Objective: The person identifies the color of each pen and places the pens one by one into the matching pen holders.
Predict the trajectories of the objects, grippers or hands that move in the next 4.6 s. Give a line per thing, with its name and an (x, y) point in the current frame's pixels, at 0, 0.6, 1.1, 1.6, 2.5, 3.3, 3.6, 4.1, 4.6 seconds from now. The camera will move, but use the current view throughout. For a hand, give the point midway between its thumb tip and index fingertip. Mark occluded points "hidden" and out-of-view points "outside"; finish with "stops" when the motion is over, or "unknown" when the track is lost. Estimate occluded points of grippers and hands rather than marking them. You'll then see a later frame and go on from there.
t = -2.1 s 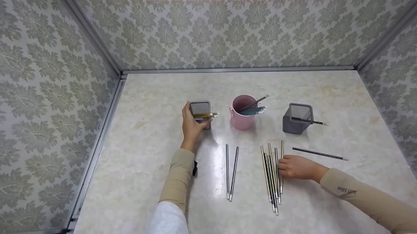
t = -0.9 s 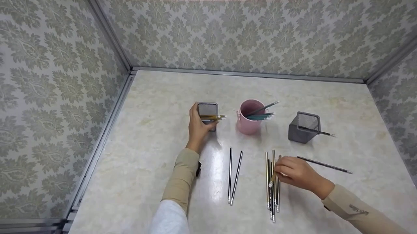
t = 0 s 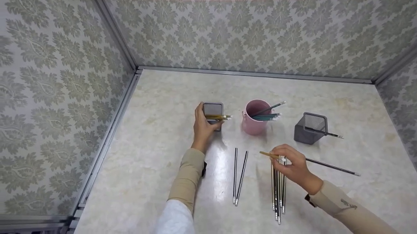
yellow pencil: (272, 156) (260, 131) (250, 119) (236, 107) (217, 114) stops
right hand: (267, 154) (256, 130) (246, 119) (232, 107) (220, 108) (228, 109) (232, 113) (245, 122) (254, 132)

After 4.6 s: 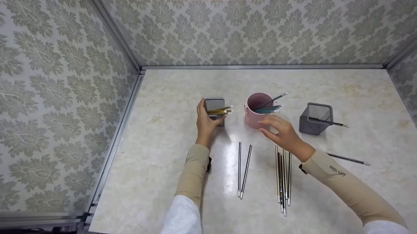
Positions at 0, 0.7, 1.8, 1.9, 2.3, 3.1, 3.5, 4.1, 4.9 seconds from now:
yellow pencil: (278, 174) (278, 174) (278, 174) (278, 174) (277, 174) (271, 177) (271, 176) (266, 174) (261, 145)
right hand: (256, 125) (265, 140) (270, 159) (271, 160) (272, 163) (267, 167) (267, 167) (266, 162) (258, 140)

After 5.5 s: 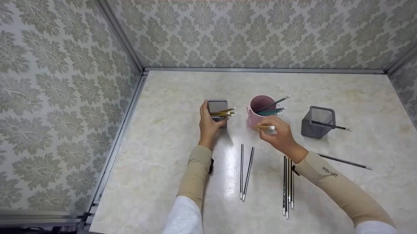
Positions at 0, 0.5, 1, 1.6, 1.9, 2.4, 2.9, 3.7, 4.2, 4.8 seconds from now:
yellow pencil: (265, 127) (257, 112) (245, 104) (242, 102) (235, 102) (232, 103) (223, 111) stops
right hand: (255, 126) (246, 112) (237, 105) (229, 103) (225, 104) (223, 104) (221, 103) (223, 105) (228, 105) (235, 110)

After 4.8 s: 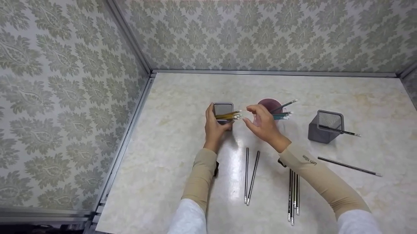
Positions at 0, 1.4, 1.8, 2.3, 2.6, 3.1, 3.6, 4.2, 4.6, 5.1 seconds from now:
right hand: (241, 113) (263, 127) (271, 129) (278, 133) (285, 140) (288, 152) (290, 159) (294, 165) (295, 171) (293, 177)

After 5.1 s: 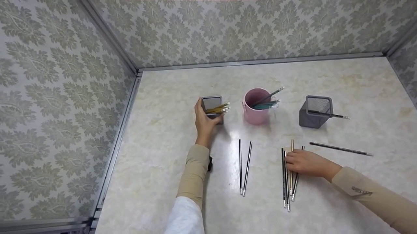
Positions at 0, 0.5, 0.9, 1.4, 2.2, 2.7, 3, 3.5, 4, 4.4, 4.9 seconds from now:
yellow pencil: (291, 168) (292, 167) (292, 167) (289, 165) (278, 159) (271, 150) (267, 146) (255, 137) (244, 120) (234, 109) (230, 98)
right hand: (286, 164) (283, 165) (283, 165) (283, 161) (276, 154) (268, 146) (263, 143) (252, 136) (239, 120) (229, 109) (222, 100)

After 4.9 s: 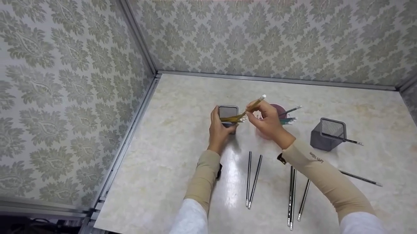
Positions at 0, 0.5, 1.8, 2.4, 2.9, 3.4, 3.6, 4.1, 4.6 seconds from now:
yellow pencil: (251, 108) (245, 105) (232, 118) stops
right hand: (243, 109) (238, 106) (228, 107) (229, 107) (233, 108) (239, 110) (242, 112) (248, 118) (255, 127)

